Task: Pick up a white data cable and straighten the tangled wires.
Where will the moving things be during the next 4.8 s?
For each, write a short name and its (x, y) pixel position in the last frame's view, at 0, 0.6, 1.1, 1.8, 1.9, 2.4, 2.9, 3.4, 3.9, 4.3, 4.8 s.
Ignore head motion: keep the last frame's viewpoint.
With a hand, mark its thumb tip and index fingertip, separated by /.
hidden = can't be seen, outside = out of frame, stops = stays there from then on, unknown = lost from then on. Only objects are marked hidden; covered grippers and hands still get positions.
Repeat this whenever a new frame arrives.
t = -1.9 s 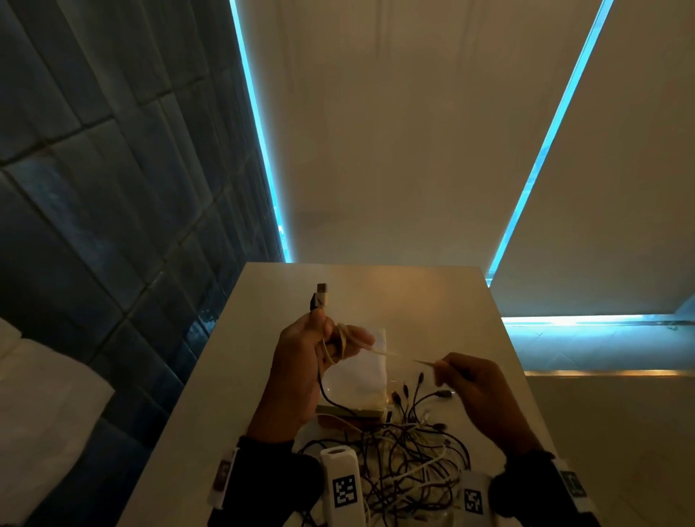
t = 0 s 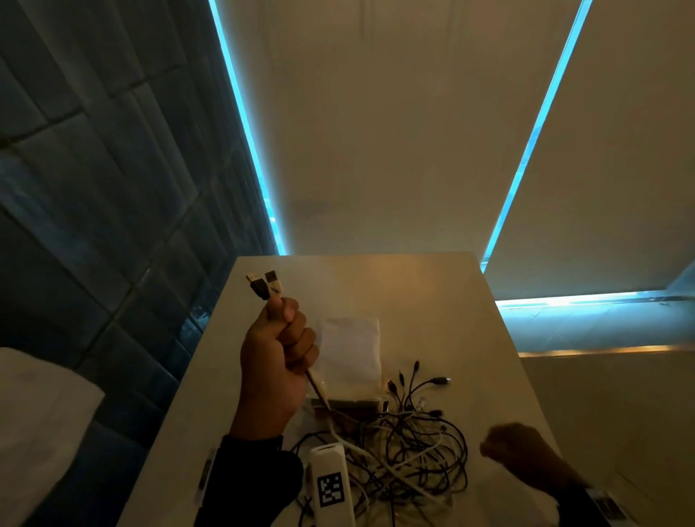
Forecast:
bunch of white and black USB cables: (313, 382) (295, 399) (318, 391) (321, 311) (314, 311) (315, 381) (305, 386) (309, 391) (310, 378) (304, 382) (295, 380)
black data cable: (419, 389) (414, 391) (381, 367) (341, 344) (337, 345) (338, 370) (340, 377) (340, 334) (331, 339) (330, 340) (322, 343)
left hand: (279, 298)/(289, 320) (267, 312)/(278, 334) (312, 315)/(331, 330) (333, 311)/(350, 331) (326, 309)/(340, 336) (300, 310)/(313, 329) (293, 309)/(312, 324) (306, 312)/(322, 333) (293, 302)/(306, 321) (296, 306)/(309, 327) (284, 305)/(295, 325)
right hand: (460, 427)/(466, 440) (422, 391)/(426, 377) (381, 334)/(386, 328) (347, 341)/(340, 360) (344, 343)/(341, 362) (350, 371)/(352, 391) (367, 385)/(364, 403) (351, 331)/(346, 349) (339, 362)/(341, 385) (343, 370)/(347, 393) (363, 389)/(368, 409)

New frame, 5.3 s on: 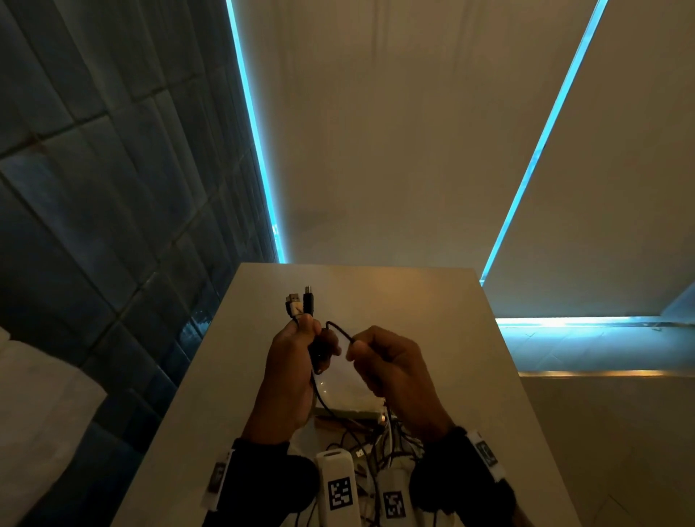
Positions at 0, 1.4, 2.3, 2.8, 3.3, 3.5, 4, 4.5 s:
black data cable: (339, 331) (334, 341) (342, 332) (333, 330) (332, 344) (338, 333) (339, 333) (330, 326)
left hand: (306, 315)/(322, 332) (299, 307)/(312, 328) (304, 307)/(313, 325) (293, 304)/(304, 324) (296, 311)/(308, 330) (306, 318)/(319, 336) (309, 311)/(317, 331) (293, 304)/(303, 324)
right hand: (356, 343)/(354, 361) (373, 381)/(367, 399) (350, 370)/(354, 396) (362, 391)/(367, 413) (381, 353)/(378, 369) (363, 339)/(360, 353) (347, 359)/(344, 382) (359, 379)/(360, 403)

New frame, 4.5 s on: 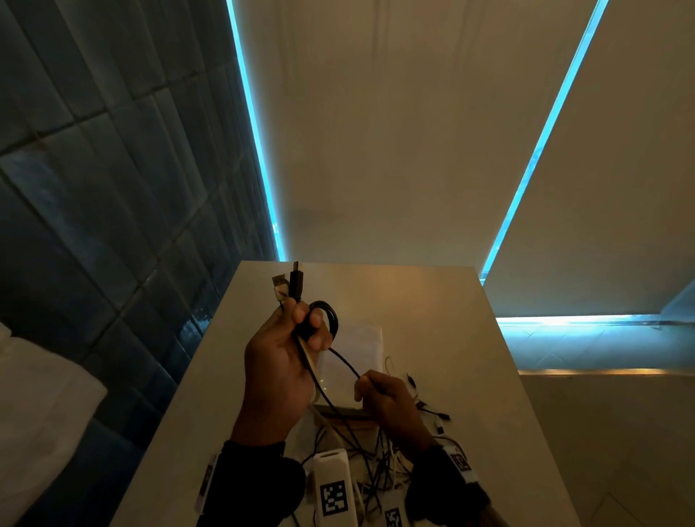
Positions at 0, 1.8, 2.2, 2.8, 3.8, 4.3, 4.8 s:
bunch of white and black USB cables: (313, 375) hidden hidden hidden (373, 355) (334, 383) (348, 388)
black data cable: (330, 324) hidden hidden hidden (369, 357) (366, 393) (383, 389)

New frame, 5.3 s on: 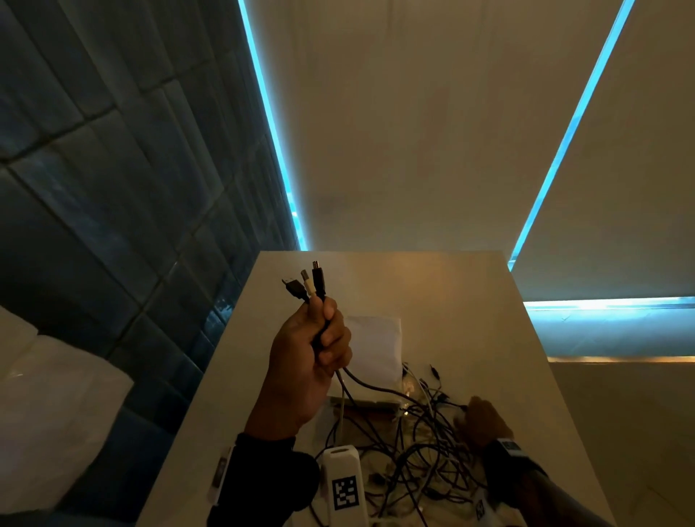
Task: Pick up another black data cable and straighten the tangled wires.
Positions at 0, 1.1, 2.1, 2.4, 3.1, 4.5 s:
bunch of white and black USB cables: (342, 386) (359, 324) (333, 384) (327, 384) stops
black data cable: (378, 389) (391, 396) (358, 386) (352, 388) (360, 388) (365, 393)
thin white data cable: hidden (400, 363) (353, 366) (353, 372) (343, 340) (354, 337)
left hand: (317, 296)/(330, 317) (389, 328)/(391, 326) (311, 294)/(330, 326) (297, 292)/(314, 321) (306, 300)/(329, 324) (310, 298)/(326, 328)
right hand: (453, 409)/(469, 402) (377, 305)/(379, 307) (359, 358)/(362, 379) (372, 375)/(374, 397) (358, 344)/(358, 366) (393, 339)/(393, 353)

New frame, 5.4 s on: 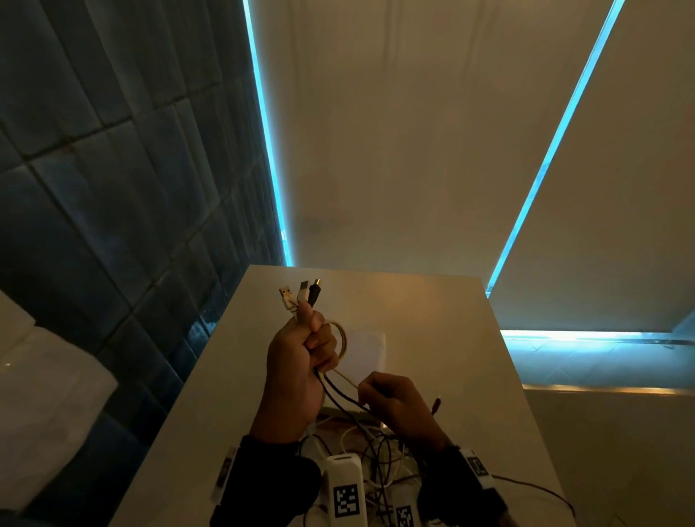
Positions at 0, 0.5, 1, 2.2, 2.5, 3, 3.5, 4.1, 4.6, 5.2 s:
bunch of white and black USB cables: (324, 388) (311, 395) (316, 393) (312, 389) (306, 393) (319, 386) (319, 387) (306, 392) (316, 386) (317, 383)
thin white data cable: (342, 342) (330, 347) (335, 337) (334, 343) (327, 352) (329, 349) (338, 344) (327, 345) (332, 342) (335, 338)
left hand: (304, 302)/(318, 329) (292, 308)/(303, 336) (306, 316)/(322, 342) (296, 304)/(307, 334) (298, 309)/(308, 336) (304, 311)/(319, 338) (301, 307)/(313, 336) (292, 309)/(303, 339) (307, 310)/(321, 339) (293, 304)/(304, 332)
right hand: (359, 387)/(364, 404) (367, 416)/(376, 437) (360, 348)/(359, 359) (362, 413)/(369, 431) (380, 370)/(379, 386) (340, 366)/(339, 379) (352, 401)/(356, 416) (366, 401)/(370, 416) (344, 352)/(344, 365) (351, 389)/(350, 406)

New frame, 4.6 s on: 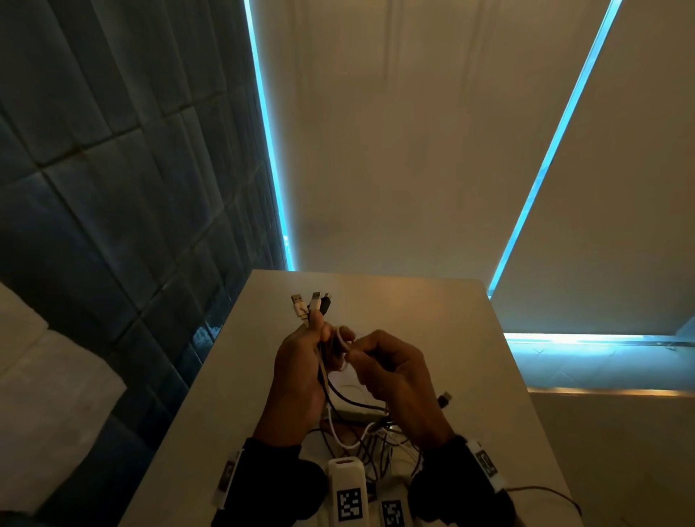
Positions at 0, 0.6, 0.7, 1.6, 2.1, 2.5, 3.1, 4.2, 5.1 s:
left hand: (314, 311)/(329, 339) (301, 305)/(313, 332) (305, 307)/(317, 334) (319, 316)/(332, 342) (308, 308)/(320, 336) (303, 310)/(315, 336) (298, 303)/(309, 333) (306, 307)/(316, 337) (315, 321)/(325, 348)
right hand: (352, 352)/(352, 364) (357, 390)/(357, 406) (359, 394)/(359, 410) (377, 344)/(378, 357) (357, 379)/(358, 399) (364, 404)/(367, 421) (383, 382)/(385, 398) (367, 398)/(372, 415) (369, 358)/(369, 371)

